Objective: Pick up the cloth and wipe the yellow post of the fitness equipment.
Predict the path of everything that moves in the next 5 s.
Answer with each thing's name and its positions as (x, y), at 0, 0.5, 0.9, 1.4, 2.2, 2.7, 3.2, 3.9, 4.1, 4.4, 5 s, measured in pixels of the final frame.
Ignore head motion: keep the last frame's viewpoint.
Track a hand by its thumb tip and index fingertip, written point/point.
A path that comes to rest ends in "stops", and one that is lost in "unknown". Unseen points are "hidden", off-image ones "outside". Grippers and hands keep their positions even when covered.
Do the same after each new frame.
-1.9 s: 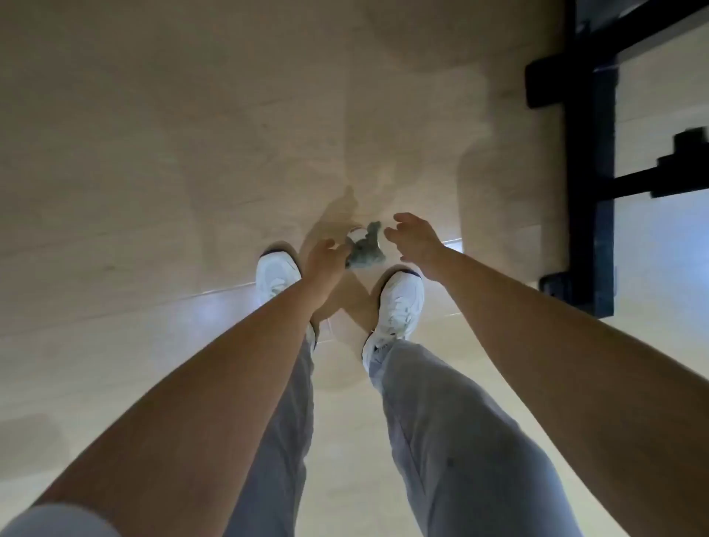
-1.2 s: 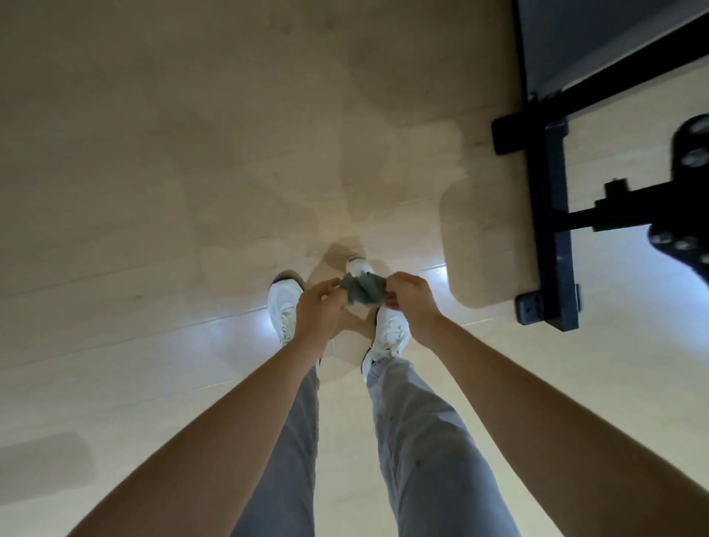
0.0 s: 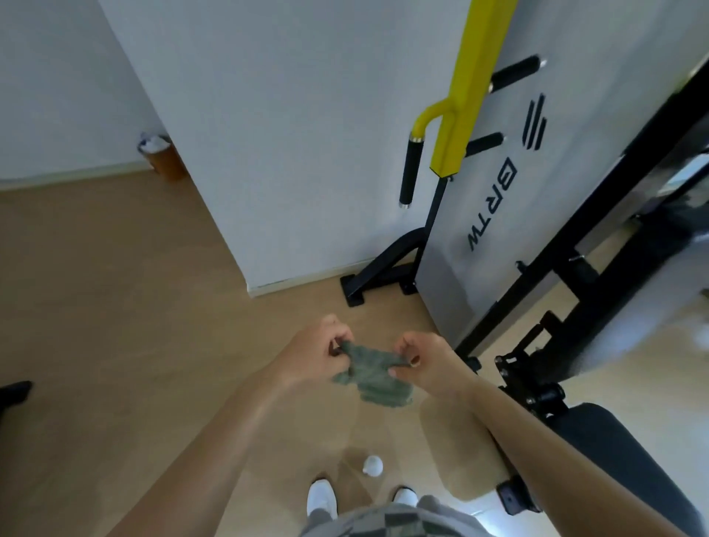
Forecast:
gray-green cloth: (374, 374) (409, 241) (429, 100) (428, 121) (411, 121) (441, 97) (447, 78) (449, 89) (453, 78) (471, 30) outside
left hand: (344, 362)/(348, 357) (389, 208)/(390, 209) (406, 73)/(404, 66) (441, 105)/(445, 100) (414, 116)/(415, 104) (436, 99)/(446, 89) (440, 72)/(449, 56) (457, 74)/(467, 60) (462, 63)/(475, 44) (473, 21)/outside outside
right hand: (389, 372)/(395, 362) (445, 253)/(447, 261) (461, 102)/(460, 96) (425, 129)/(440, 115) (418, 128)/(425, 128) (434, 108)/(451, 96) (459, 88)/(466, 76) (464, 86)/(476, 75) (471, 73)/(481, 56) (489, 30)/(498, 8) outside

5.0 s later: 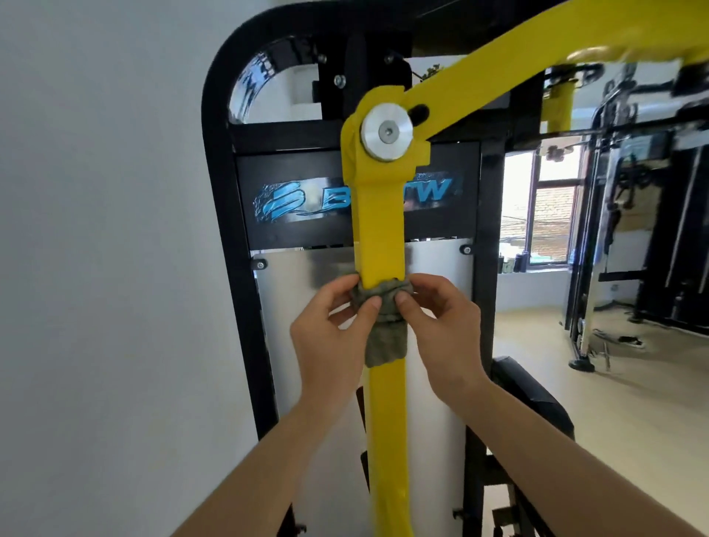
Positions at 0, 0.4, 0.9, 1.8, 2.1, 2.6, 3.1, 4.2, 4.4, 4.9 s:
gray-green cloth: (384, 321) (381, 257) (380, 244) (392, 470) (399, 494) (427, 536) (417, 466) (403, 530) outside (400, 531)
left hand: (372, 298)/(356, 277) (367, 226)/(347, 204) (367, 207)/(349, 195) (388, 450)/(380, 433) (392, 486)/(390, 483) outside/(418, 517) (405, 532)/(393, 516) (402, 534)/(389, 516) stops
right hand: (399, 293)/(403, 279) (400, 226)/(404, 209) (396, 213)/(401, 205) (409, 455)/(412, 435) (415, 491)/(411, 472) outside/(421, 520) (414, 465)/(421, 451) outside/(394, 496) outside/(395, 525) (391, 527)/(389, 485)

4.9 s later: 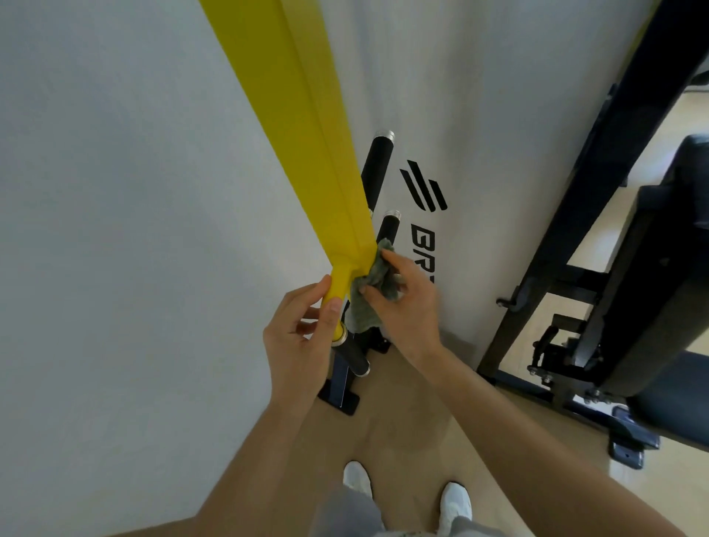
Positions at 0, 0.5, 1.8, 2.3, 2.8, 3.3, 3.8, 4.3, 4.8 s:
gray-green cloth: (371, 293) (389, 322) (348, 284) (359, 285) (369, 282) (368, 278) (362, 285) (345, 282) (353, 279)
left hand: (333, 297)/(328, 279) (337, 300)/(332, 274) (352, 287)/(347, 286) (356, 304)/(363, 269) (376, 312)/(370, 263) (381, 306)/(369, 260) (361, 285)/(372, 249) (331, 282)/(369, 258) (339, 250)/(380, 256)
right hand: (362, 288)/(381, 254) (386, 301)/(391, 295) (331, 317)/(340, 300) (333, 321)/(337, 306) (342, 323)/(353, 304) (341, 322)/(349, 302) (344, 322)/(378, 282) (343, 318)/(367, 275) (334, 314)/(367, 273)

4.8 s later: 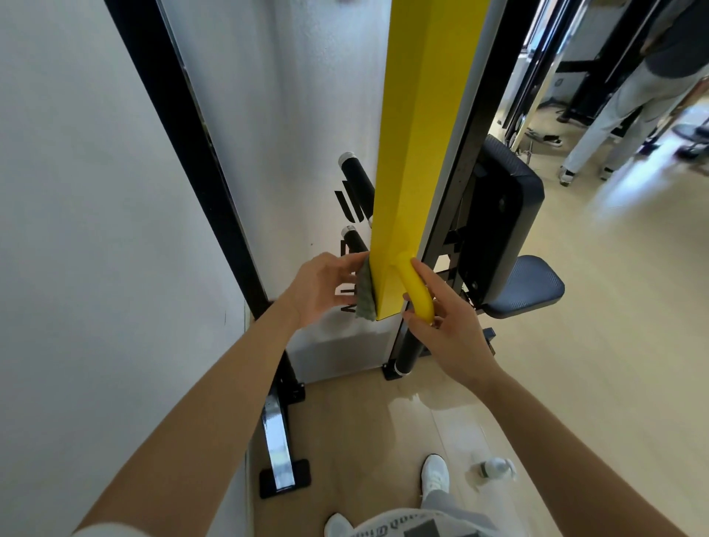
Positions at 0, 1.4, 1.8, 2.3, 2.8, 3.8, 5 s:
gray-green cloth: (366, 289) (360, 206) (363, 217) (362, 166) (367, 184) (363, 95) outside
left hand: (354, 264)/(369, 262) (317, 142)/(365, 161) (342, 151)/(384, 175) (333, 93)/(383, 114) (324, 65)/(381, 130) outside/(389, 34) outside
right hand: (404, 309)/(418, 258) (379, 192)/(419, 148) (381, 196)/(420, 152) (380, 200)/(419, 151) (382, 206)/(418, 157) (397, 60)/outside outside

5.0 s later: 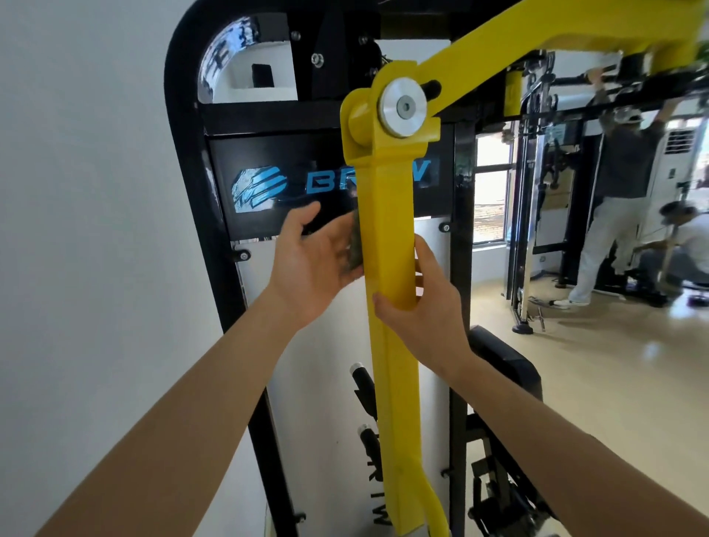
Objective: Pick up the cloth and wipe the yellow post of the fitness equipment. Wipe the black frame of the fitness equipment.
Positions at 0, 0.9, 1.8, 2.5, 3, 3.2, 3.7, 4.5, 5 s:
gray-green cloth: (356, 241) (362, 392) outside (230, 381) (225, 307) (215, 287) (205, 212) (194, 69) (264, 16)
left hand: (321, 206)/(367, 216) (358, 370)/(365, 362) (273, 495)/(278, 481) (201, 356)/(208, 356) (209, 303)/(198, 302) (203, 274)/(201, 268) (199, 222)/(184, 191) (190, 88)/(167, 25) (239, 19)/outside
right hand: (369, 292)/(412, 233) (382, 329)/(426, 285) (297, 501)/(299, 504) (256, 359)/(247, 350) (239, 307)/(230, 290) (228, 299)/(215, 271) (215, 223)/(213, 180) (209, 48)/outside (279, 10)/outside

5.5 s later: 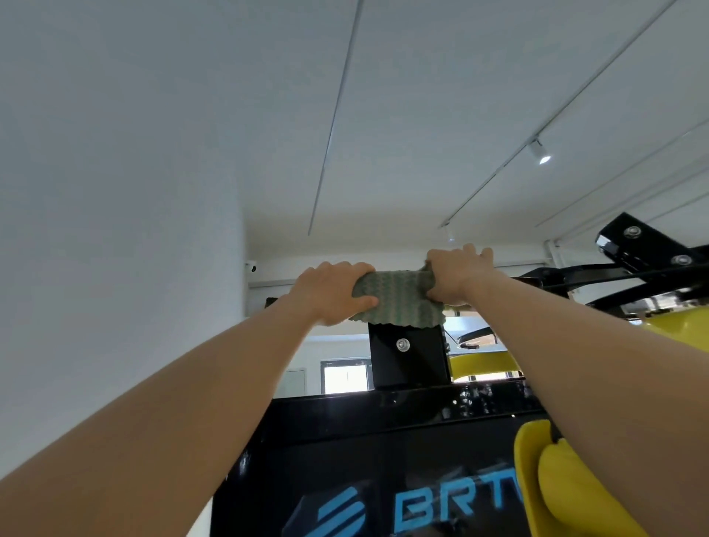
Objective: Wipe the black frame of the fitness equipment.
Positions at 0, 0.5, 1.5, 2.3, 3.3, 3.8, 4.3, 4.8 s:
gray-green cloth: (397, 298) (320, 308) (260, 448) (385, 431) (227, 513) outside outside outside
left hand: (377, 295)/(373, 267) (307, 305)/(300, 294) (239, 432)/(223, 424) (358, 421)/(349, 410) (199, 511)/(221, 467) outside outside outside
right hand: (433, 290)/(432, 267) (325, 299)/(320, 271) (299, 428)/(296, 413) (414, 424)/(415, 395) (256, 506)/(253, 467) outside outside outside

